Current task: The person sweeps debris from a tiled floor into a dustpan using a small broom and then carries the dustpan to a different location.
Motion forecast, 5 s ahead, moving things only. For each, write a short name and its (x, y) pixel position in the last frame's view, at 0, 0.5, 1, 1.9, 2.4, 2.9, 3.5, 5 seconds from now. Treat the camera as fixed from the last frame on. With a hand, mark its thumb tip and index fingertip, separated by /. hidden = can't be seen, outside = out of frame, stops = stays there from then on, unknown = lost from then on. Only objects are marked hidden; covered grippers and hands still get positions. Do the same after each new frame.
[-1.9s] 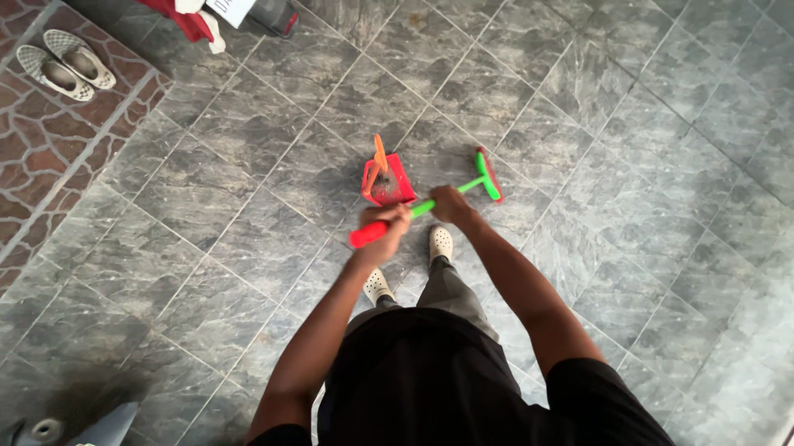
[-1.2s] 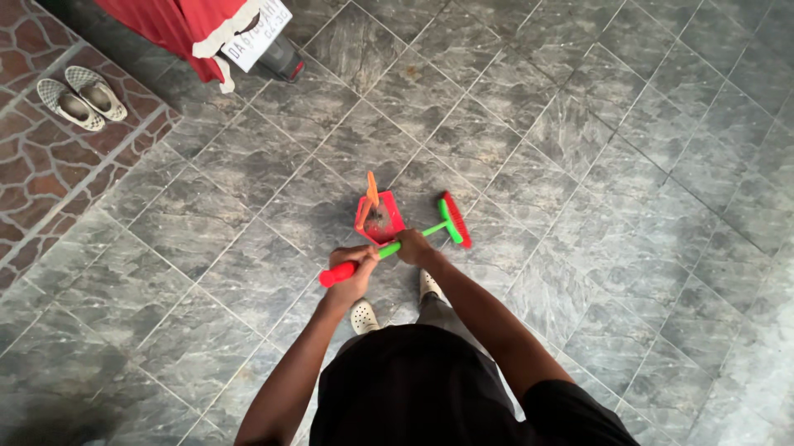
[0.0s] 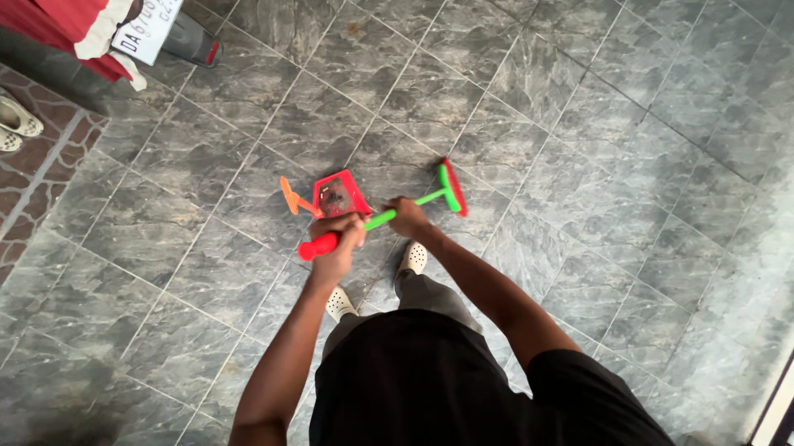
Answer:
green broom with red grip and bristles: (385, 217) (355, 220) (432, 211) (420, 227) (504, 192) (420, 224) (457, 184) (485, 147)
left hand: (357, 220)/(358, 237) (311, 246)/(308, 266) (422, 243)/(410, 257) (399, 257)/(401, 273) (505, 219)/(494, 237) (411, 254)/(412, 270) (444, 218)/(439, 234) (492, 184)/(478, 198)
right hand: (388, 216)/(383, 208) (361, 223)/(360, 219) (432, 206)/(435, 204) (423, 216)/(423, 214) (492, 185)/(499, 182) (409, 213)/(418, 212) (451, 172)/(456, 171) (474, 135)/(480, 133)

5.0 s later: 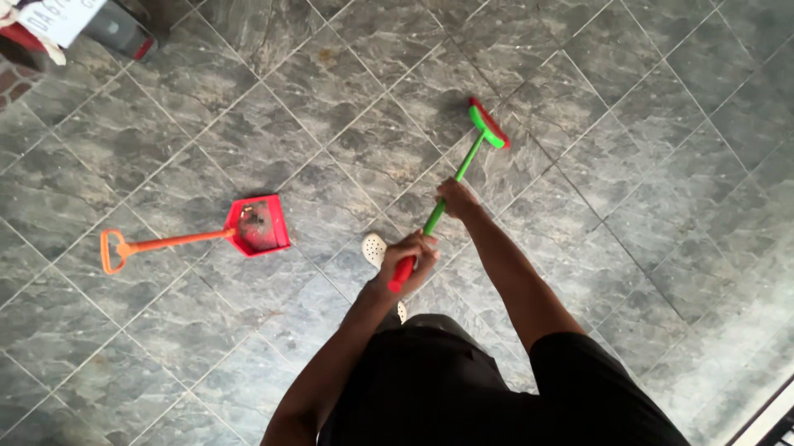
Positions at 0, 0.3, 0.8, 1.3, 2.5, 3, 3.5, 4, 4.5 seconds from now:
green broom with red grip and bristles: (438, 213) (418, 219) (407, 201) (461, 157) (416, 165) (466, 141) (475, 143) (447, 131) (504, 121)
left hand: (437, 255)/(422, 265) (431, 258)/(410, 275) (393, 233)/(375, 255) (448, 187)/(433, 204) (425, 189)/(411, 212) (464, 175)/(445, 194) (489, 172)/(473, 195) (442, 167)/(431, 193) (509, 167)/(500, 179)
right hand: (431, 196)/(437, 195) (407, 204)/(415, 204) (403, 187)/(412, 190) (458, 142)/(465, 143) (408, 166)/(418, 163) (468, 138)/(468, 131) (466, 138)/(471, 136) (439, 125)/(450, 124) (497, 107)/(503, 104)

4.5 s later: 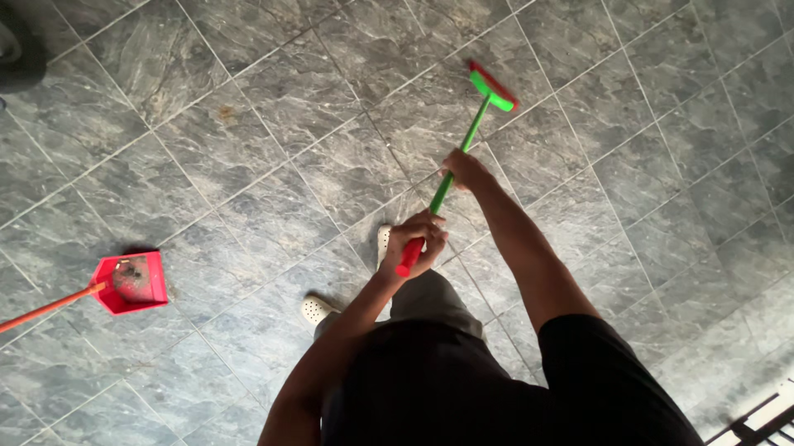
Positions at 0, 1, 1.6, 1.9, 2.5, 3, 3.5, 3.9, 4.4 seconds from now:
green broom with red grip and bristles: (444, 187) (364, 218) (419, 220) (374, 229) (415, 211) (366, 232) (367, 222) (391, 213) (321, 247)
left hand: (443, 234)/(433, 244) (342, 287)/(333, 300) (420, 274)/(401, 289) (367, 294)/(357, 303) (412, 273)/(400, 281) (363, 292)/(348, 308) (344, 288)/(333, 296) (379, 265)/(367, 277) (296, 310)/(287, 325)
right hand: (441, 172)/(446, 170) (364, 203)/(370, 201) (413, 203)/(421, 204) (372, 211)/(379, 210) (412, 193)/(420, 192) (364, 215)/(372, 214) (369, 204)/(380, 206) (395, 195)/(401, 195) (326, 231)/(339, 230)

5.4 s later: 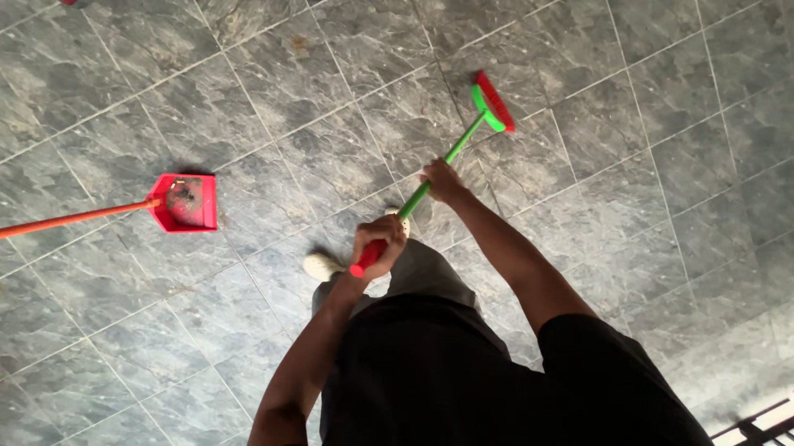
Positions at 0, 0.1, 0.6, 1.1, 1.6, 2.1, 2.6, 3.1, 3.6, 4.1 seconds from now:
green broom with red grip and bristles: (419, 193) (408, 190) (360, 190) (418, 192) (363, 197) (406, 182) (382, 199) (402, 197) (369, 210) (351, 207)
left hand: (403, 235)/(388, 246) (392, 230)/(377, 246) (333, 240)/(323, 251) (409, 238)/(393, 244) (353, 245)/(336, 257) (391, 224)/(380, 232) (384, 251)/(363, 260) (395, 253)/(376, 260) (374, 263)/(353, 279) (328, 261)/(317, 275)
right hand: (419, 177)/(426, 180) (408, 174)/(415, 175) (365, 183)/(367, 181) (420, 179)/(422, 180) (361, 188)/(367, 187) (410, 172)/(411, 169) (378, 188)/(386, 189) (400, 183)/(408, 186) (363, 198)/(374, 198) (354, 195)/(364, 196)

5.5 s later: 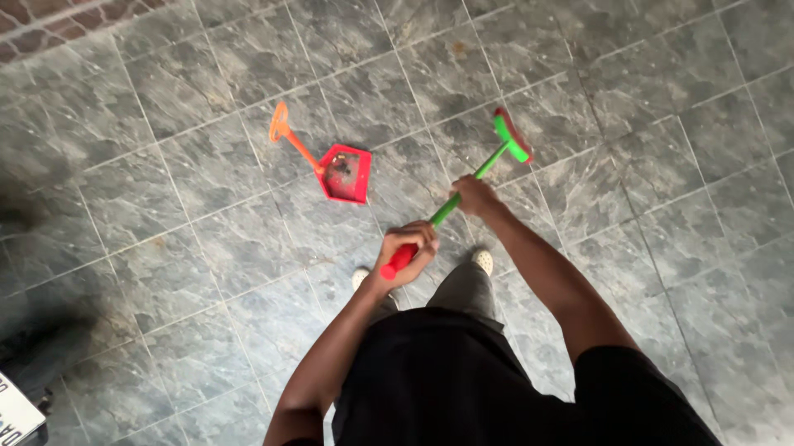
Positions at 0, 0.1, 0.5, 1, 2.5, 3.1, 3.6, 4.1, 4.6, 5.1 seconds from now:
green broom with red grip and bristles: (449, 206) (459, 208) (444, 224) (398, 235) (422, 243) (445, 248) (394, 241) (355, 242) (410, 256) (357, 255)
left hand: (437, 242)/(419, 254) (445, 246)/(430, 257) (442, 260)/(417, 267) (385, 278)/(362, 295) (392, 283)/(380, 295) (429, 277)/(413, 281) (366, 270)/(353, 278) (319, 278)/(312, 282) (384, 293)/(375, 296) (332, 294)/(310, 306)
right hand: (452, 200)/(452, 196) (465, 204)/(465, 202) (442, 209)/(448, 211) (396, 222)/(406, 224) (426, 231)/(432, 232) (446, 233)/(451, 235) (401, 228)/(406, 229) (365, 232)/(369, 233) (414, 244)/(422, 246) (364, 246)/(370, 247)

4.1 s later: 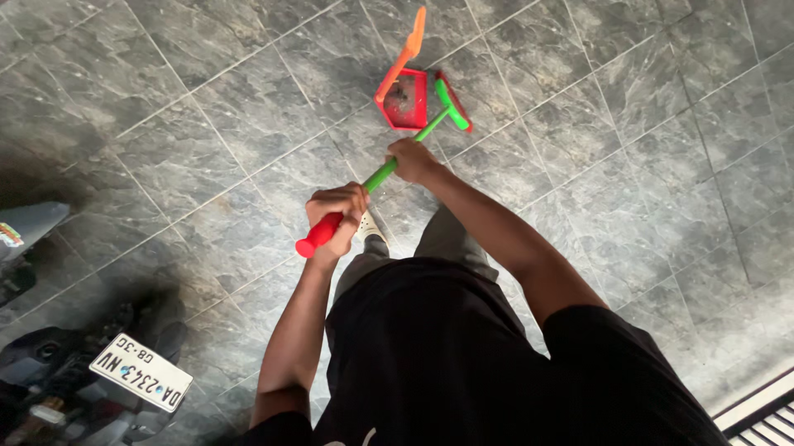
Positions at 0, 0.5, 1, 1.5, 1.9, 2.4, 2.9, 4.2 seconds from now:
green broom with red grip and bristles: (383, 172) (445, 178) (388, 186) (399, 178) (393, 174) (404, 157) (425, 148) (465, 118)
left hand: (357, 218)/(349, 223) (427, 222)/(419, 227) (374, 232)/(353, 249) (377, 221)/(359, 235) (385, 214)/(366, 227) (388, 194)/(366, 210) (414, 173)/(395, 182) (451, 142)/(440, 152)
right hand: (390, 161)/(394, 160) (444, 164)/(452, 166) (391, 175)/(398, 175) (409, 169)/(413, 167) (395, 163)/(401, 163) (408, 151)/(413, 151) (424, 142)/(429, 142) (466, 108)/(470, 108)

